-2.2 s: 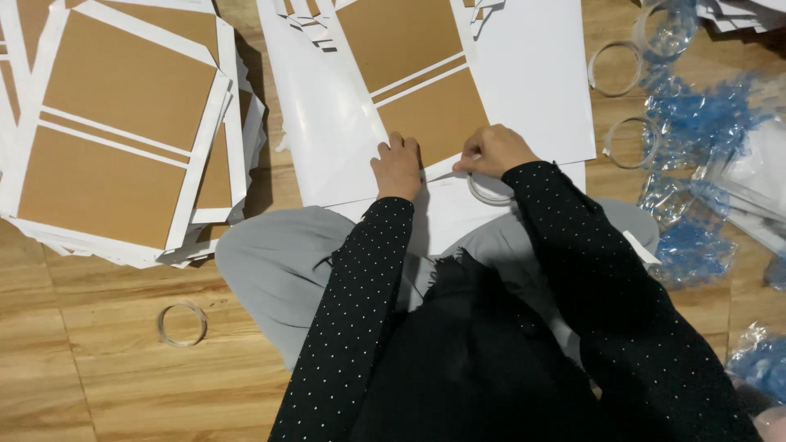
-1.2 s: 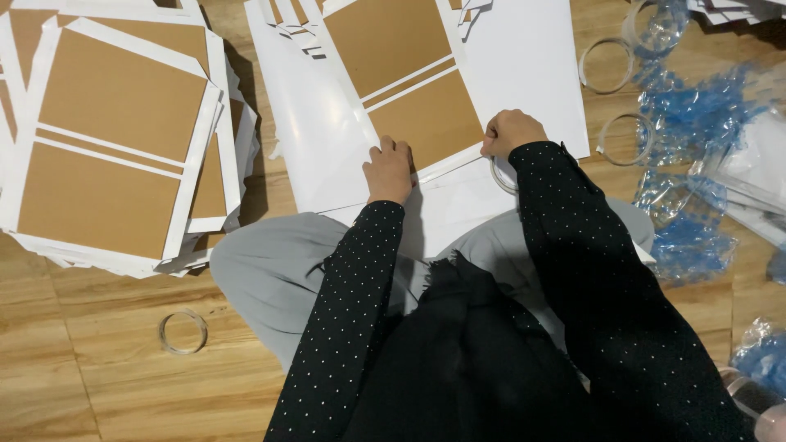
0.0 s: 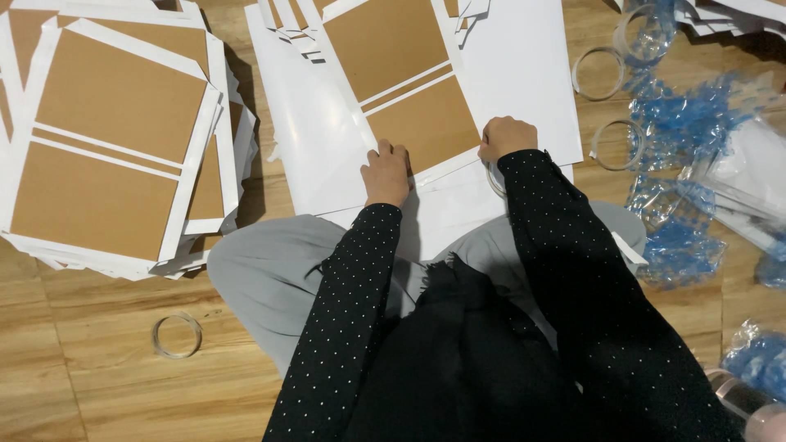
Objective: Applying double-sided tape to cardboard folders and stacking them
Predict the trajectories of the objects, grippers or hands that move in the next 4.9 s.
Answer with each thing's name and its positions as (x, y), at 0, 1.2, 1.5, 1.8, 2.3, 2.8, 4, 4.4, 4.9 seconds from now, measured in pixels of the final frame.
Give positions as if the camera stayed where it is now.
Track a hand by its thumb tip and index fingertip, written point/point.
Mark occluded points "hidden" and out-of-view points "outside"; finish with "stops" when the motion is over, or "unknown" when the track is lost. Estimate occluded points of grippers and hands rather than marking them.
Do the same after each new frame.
brown cardboard folder with white flaps: (407, 88) (402, 89) (402, 89) (402, 89) (402, 89) (402, 89) (402, 89) (399, 101) (394, 98)
roll of white double-sided tape: (499, 179) (479, 156) (479, 158) (485, 165) (501, 182) (502, 183) (488, 226) stops
left hand: (400, 184)/(399, 160) (432, 215)/(431, 179) (418, 208)/(415, 177) (431, 210)/(425, 175) (471, 197)/(473, 159) (469, 193)/(477, 157) (441, 200)/(435, 173) (355, 135)/(328, 122) (352, 109)/(338, 102)
right hand: (489, 145)/(490, 150) (487, 144)/(486, 141) (487, 142)/(487, 140) (483, 140)/(488, 140) (486, 149)/(486, 155) (483, 153)/(488, 151) (464, 191)/(479, 159) stops

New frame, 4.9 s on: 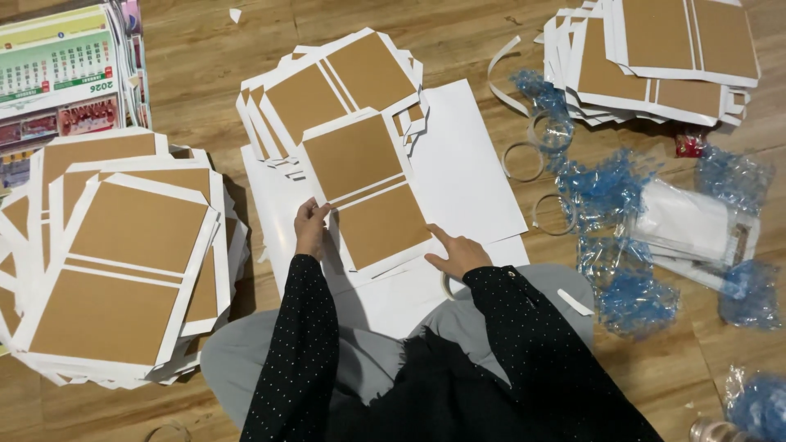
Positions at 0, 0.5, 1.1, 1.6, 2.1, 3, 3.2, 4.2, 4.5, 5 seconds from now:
brown cardboard folder with white flaps: (367, 193) (337, 172) (165, 252) stops
brown cardboard folder with white flaps: (336, 86) (336, 86) (336, 86) (336, 86) (336, 86) (336, 86) (364, 52) (394, 186) stops
roll of white double-sided tape: (453, 284) (452, 287) (452, 292) (473, 271) (477, 265) (464, 256) (466, 253) (471, 268) (481, 266) (464, 274)
left hand: (330, 205)/(318, 201) (313, 199)/(306, 203) (108, 374)/(38, 415) outside (45, 255)/outside (311, 149)/(315, 135) (312, 143)/(317, 135) (375, 323)/(360, 317) (371, 319)/(364, 320) (367, 284)/(360, 285)
right hand: (425, 257)/(431, 226) (429, 252)/(440, 216) (438, 263)/(460, 229) (487, 246)/(487, 230) (479, 236)/(479, 229) (449, 227)/(476, 196) (450, 225)/(477, 194) (461, 237)/(472, 222) (476, 235)/(484, 233) (446, 241)/(458, 214)

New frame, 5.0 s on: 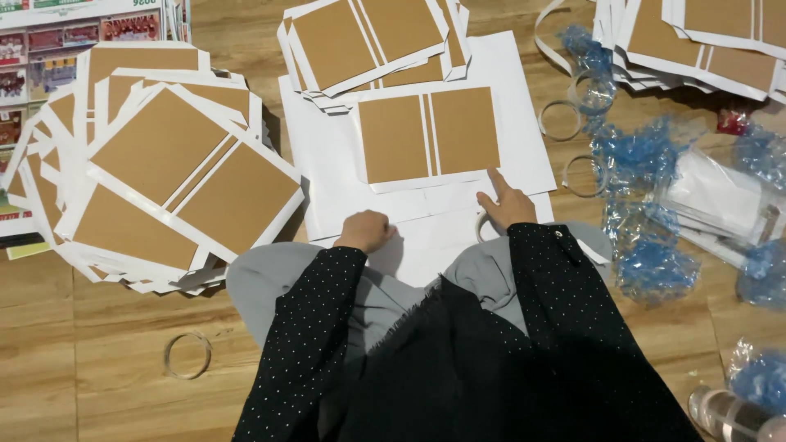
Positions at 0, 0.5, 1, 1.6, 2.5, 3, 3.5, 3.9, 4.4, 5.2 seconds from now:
roll of white double-sided tape: (491, 228) (492, 218) (453, 233) (438, 251) (437, 252) (438, 252) (445, 254) stops
left hand: (393, 230)/(384, 232) (378, 215)/(385, 191) (417, 218)/(416, 195) (424, 235)/(423, 233) (414, 227)/(411, 230) (416, 219)/(413, 222) (397, 206)/(393, 206) stops
right hand: (478, 192)/(492, 169) (483, 178)/(497, 164) (447, 208)/(444, 205) (432, 225)/(431, 224) (421, 228)/(423, 226) (424, 223)/(424, 224) (432, 225)/(434, 226) stops

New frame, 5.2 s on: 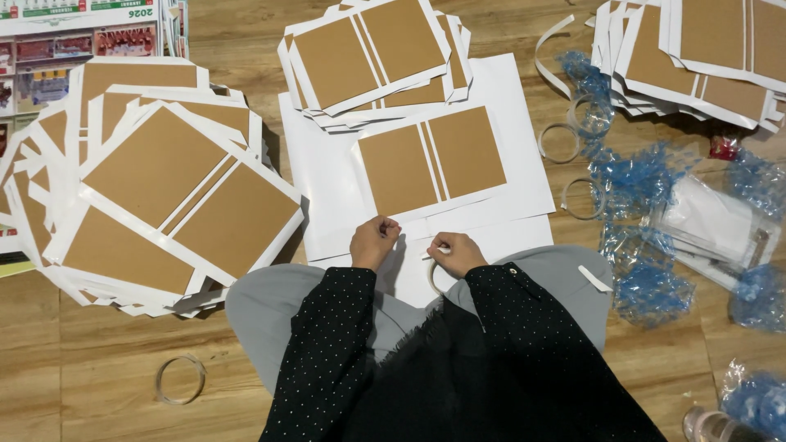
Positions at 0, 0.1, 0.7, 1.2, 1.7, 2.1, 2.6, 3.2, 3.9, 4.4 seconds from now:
roll of white double-sided tape: (445, 277) (444, 277) (440, 255) (422, 245) (421, 244) (420, 244) (432, 230) (527, 197) (533, 204) (531, 205)
left hand: (395, 232)/(395, 228) (396, 231)/(395, 228) (381, 217)/(383, 216) (383, 221)/(383, 216) (384, 223)/(383, 216) (388, 223)/(382, 216) (381, 216)/(380, 208) (384, 220)/(378, 208) (390, 223)/(381, 216) (390, 222)/(383, 216)
right hand: (430, 251)/(431, 251) (430, 251)/(431, 251) (418, 232)/(421, 230) (400, 219)/(403, 220) (399, 217)/(403, 220) (399, 218)/(403, 219) (409, 214)/(421, 207) (500, 188)/(508, 184) (510, 187)/(515, 185) (515, 185)/(519, 185)

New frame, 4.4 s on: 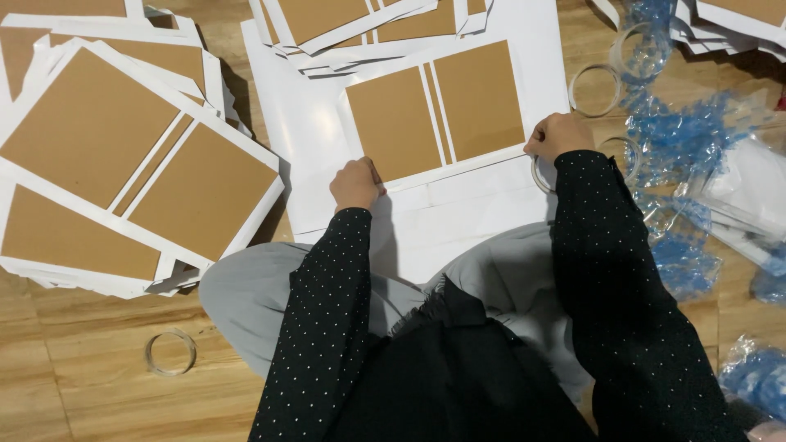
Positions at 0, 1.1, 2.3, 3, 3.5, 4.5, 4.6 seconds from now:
roll of white double-sided tape: (548, 173) (540, 172) (529, 195) (538, 185) (545, 178) (520, 210) (521, 213)
left hand: (384, 191)/(375, 184) (384, 190)/(373, 183) (419, 222)/(392, 189) (493, 192)/(507, 169) (491, 213)/(503, 175) (374, 180)/(353, 182) (379, 174)/(358, 181)
right hand: (531, 148)/(535, 148) (533, 143)/(534, 146) (521, 165)/(521, 167) (517, 162)/(520, 160) (542, 104)/(557, 118) (489, 178)/(529, 136) (488, 182)/(528, 141)

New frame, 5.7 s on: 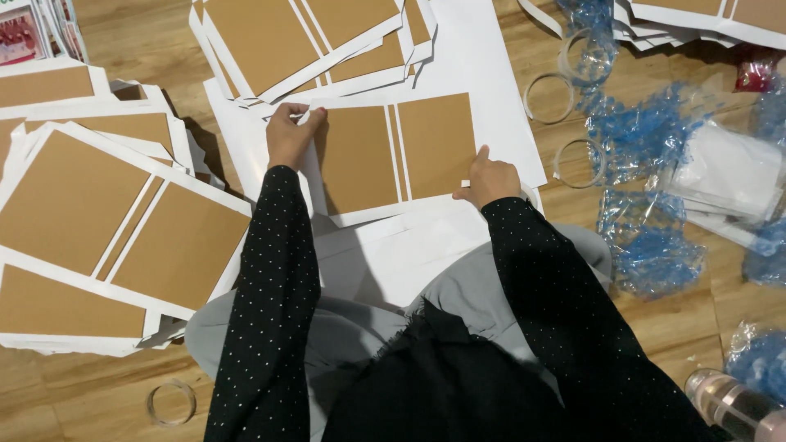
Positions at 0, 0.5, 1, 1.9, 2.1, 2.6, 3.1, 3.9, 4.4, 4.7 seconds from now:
brown cardboard folder with white flaps: (397, 152) (398, 149) (321, 153) (358, 177) (396, 155) stops
roll of white double-sided tape: hidden (506, 218) (500, 219) (447, 212) (486, 192) (407, 242) (419, 256) (399, 253) stops
left hand: (322, 113)/(306, 111) (313, 125)/(316, 111) (453, 237)/(426, 208) (334, 223)/(297, 205) (354, 232)/(333, 202) (393, 248)/(386, 235) (379, 239)/(378, 236) (352, 230)/(353, 226) stops
right hand: (454, 193)/(485, 151) (477, 185)/(500, 145) (487, 178)/(513, 152) (441, 169)/(447, 160) (496, 148)/(505, 139) (397, 253)/(393, 225) (398, 242)/(397, 237) (369, 231)/(372, 228) stops

